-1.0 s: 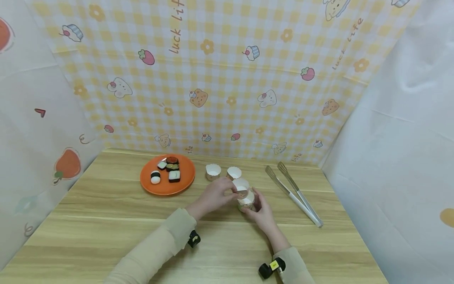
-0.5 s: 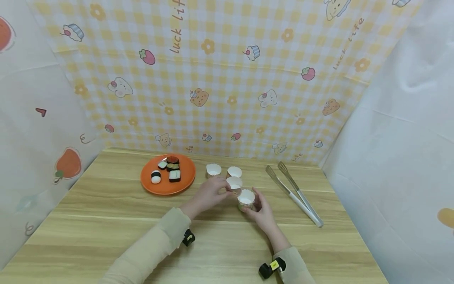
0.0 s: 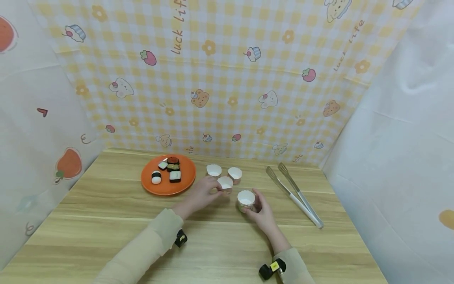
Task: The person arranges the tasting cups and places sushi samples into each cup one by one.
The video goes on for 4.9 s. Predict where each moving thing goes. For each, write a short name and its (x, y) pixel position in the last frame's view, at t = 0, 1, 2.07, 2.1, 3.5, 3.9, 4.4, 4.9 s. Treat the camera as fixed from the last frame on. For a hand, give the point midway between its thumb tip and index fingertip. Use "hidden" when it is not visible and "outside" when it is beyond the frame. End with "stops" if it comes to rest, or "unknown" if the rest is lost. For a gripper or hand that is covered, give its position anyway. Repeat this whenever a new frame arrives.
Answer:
pinkish patterned paper cup: (225, 185) (212, 187) (209, 189) stops
left hand: (220, 194) (208, 194) (204, 196) (204, 196) (207, 192) (210, 190) (215, 191) (223, 196)

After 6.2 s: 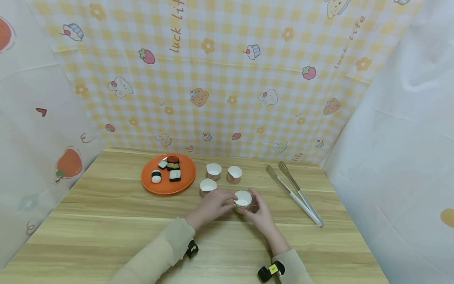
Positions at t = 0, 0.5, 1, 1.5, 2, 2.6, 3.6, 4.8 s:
white patterned paper cup: (243, 199) (242, 200) (242, 199) (242, 196) (241, 190) (239, 185) (235, 185) (236, 189)
left hand: (235, 204) (233, 206) (233, 205) (233, 200) (232, 195) (230, 189) (228, 190) (229, 194)

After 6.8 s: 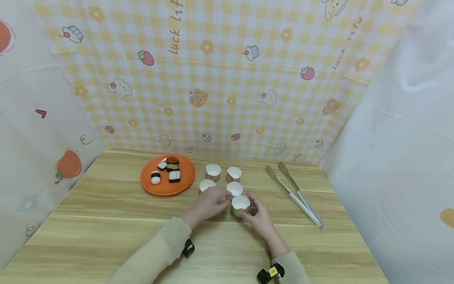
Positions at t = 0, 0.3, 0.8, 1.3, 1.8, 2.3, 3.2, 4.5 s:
greenish patterned paper cup: (240, 205) (241, 205) (240, 207) (239, 209) (237, 210) (234, 210) (222, 209) (210, 209)
left hand: (228, 201) (230, 204) (231, 211) (229, 213) (227, 215) (225, 215) (212, 215) (200, 215)
right hand: (241, 204) (240, 204) (239, 206) (237, 207) (236, 208) (236, 209) (256, 205) (295, 190)

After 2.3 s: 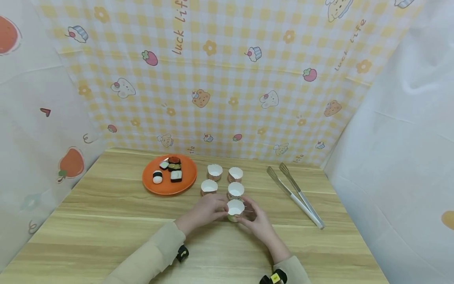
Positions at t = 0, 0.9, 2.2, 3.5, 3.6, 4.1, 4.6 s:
greenish patterned paper cup: (236, 210) (223, 209) (211, 209) stops
left hand: (226, 215) (214, 215) (202, 215) (195, 205) (194, 203) (185, 192) (170, 180)
right hand: (237, 210) (257, 205) (297, 191) (299, 199) stops

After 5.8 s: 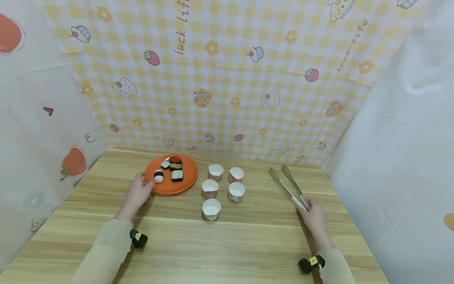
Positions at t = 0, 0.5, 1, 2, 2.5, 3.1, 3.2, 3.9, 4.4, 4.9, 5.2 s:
metal tongs with white handles: (297, 197) (297, 198) (296, 199) (289, 188) (278, 185) (263, 181) (260, 181) (249, 182) (239, 182) (229, 182) (223, 183)
left hand: (145, 175) (141, 180) (145, 182) (148, 185) stops
right hand: (301, 205) (301, 206) (301, 206) (294, 196) (283, 193) (269, 191) (266, 191) (257, 191) (248, 191) (239, 192) (232, 190)

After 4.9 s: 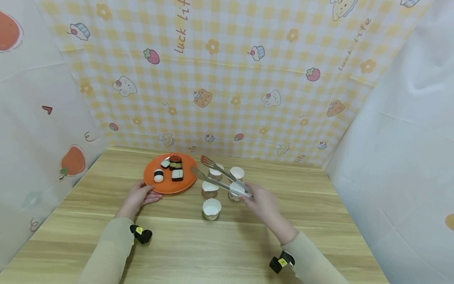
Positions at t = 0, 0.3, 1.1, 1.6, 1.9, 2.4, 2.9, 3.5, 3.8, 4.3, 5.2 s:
metal tongs with white handles: (230, 182) (223, 183) (210, 183) (209, 183) (207, 182) (204, 180) stops
right hand: (239, 191) (233, 190) (221, 192) (217, 191) (216, 192) (213, 188) (210, 186) (210, 186) (210, 187) (211, 188) (212, 190)

